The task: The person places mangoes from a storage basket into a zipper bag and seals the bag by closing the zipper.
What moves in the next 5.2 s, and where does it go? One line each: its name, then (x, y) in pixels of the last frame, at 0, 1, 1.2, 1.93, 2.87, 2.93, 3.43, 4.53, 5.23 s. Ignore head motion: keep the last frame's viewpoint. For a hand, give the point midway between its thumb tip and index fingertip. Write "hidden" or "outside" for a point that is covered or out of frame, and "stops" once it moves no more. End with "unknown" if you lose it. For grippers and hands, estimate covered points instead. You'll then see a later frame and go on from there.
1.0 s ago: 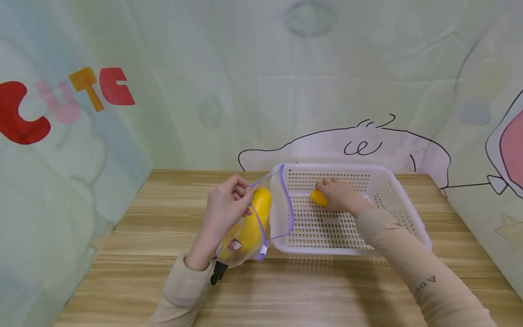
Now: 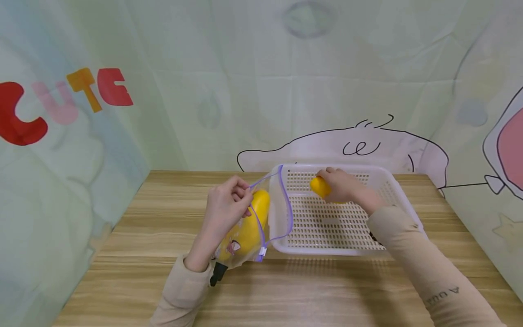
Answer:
yellow mango: (322, 187) (311, 185) (308, 186) (300, 189) (284, 198) (282, 199) (270, 207) (254, 225) (253, 227)
right hand: (310, 187) (296, 183) (294, 185) (285, 186) (268, 191) (267, 192) (256, 200) (253, 199) (270, 187)

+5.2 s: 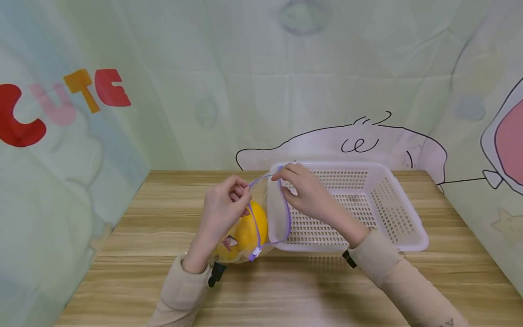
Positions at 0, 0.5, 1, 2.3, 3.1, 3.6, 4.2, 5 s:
clear zipper bag with purple seal: (251, 222) (250, 221) (250, 222) (237, 218) (237, 221) (234, 221) (228, 211) (222, 204)
yellow mango: (252, 225) (251, 226) (251, 228) (251, 224) (250, 231) (246, 229) (228, 219) (214, 209)
left hand: (241, 189) (242, 190) (244, 193) (264, 257) (252, 265) (226, 256) (184, 229) (164, 209)
right hand: (268, 185) (271, 174) stops

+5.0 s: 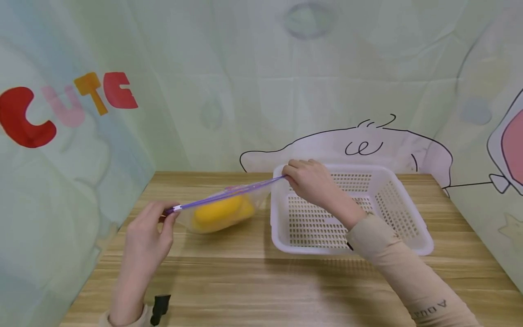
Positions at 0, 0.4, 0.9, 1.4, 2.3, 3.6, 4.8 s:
clear zipper bag with purple seal: (226, 205) (224, 203) (223, 203) (224, 203) (211, 209) (244, 197) (246, 197)
left hand: (169, 209) (164, 203) (162, 202) (169, 201) (177, 201) stops
right hand: (275, 176) (274, 176) (274, 175) (259, 173) (190, 194) (176, 201) (181, 201)

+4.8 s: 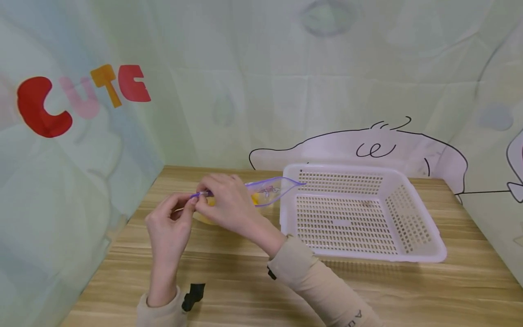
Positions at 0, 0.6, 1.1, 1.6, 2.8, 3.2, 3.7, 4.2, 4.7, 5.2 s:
clear zipper bag with purple seal: (257, 195) (215, 205) (213, 211) (215, 211) (220, 206) (222, 206) (225, 206) (227, 205) (229, 205) (232, 204)
yellow mango: hidden (213, 210) (213, 213) (216, 213) (219, 211) (221, 211) (223, 211) stops
right hand: (192, 196) (199, 195) (202, 194) (203, 193) (207, 190) (211, 190) (214, 189) (217, 189) (221, 189) (225, 189)

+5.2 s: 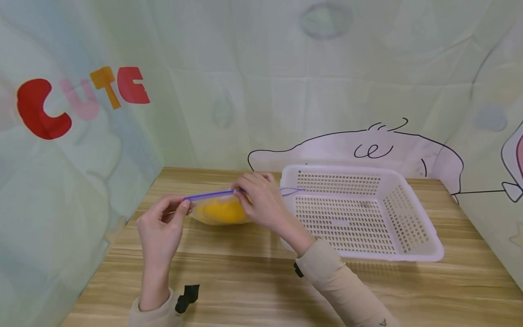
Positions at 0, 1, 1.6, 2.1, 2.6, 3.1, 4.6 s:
right hand: (225, 190) (230, 189) (233, 188) (235, 188) (237, 188) (239, 188) (246, 188)

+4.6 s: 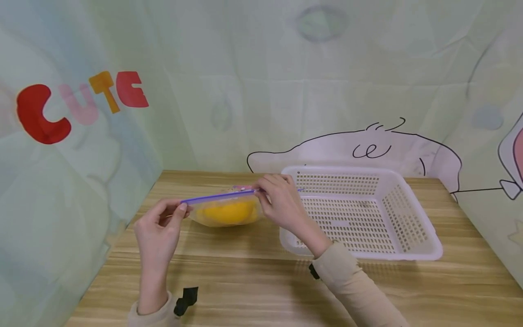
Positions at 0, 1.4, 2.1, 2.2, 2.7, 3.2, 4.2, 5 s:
right hand: (245, 190) (252, 189) (257, 189) (257, 189) (260, 189) (262, 189) (267, 188) (272, 188)

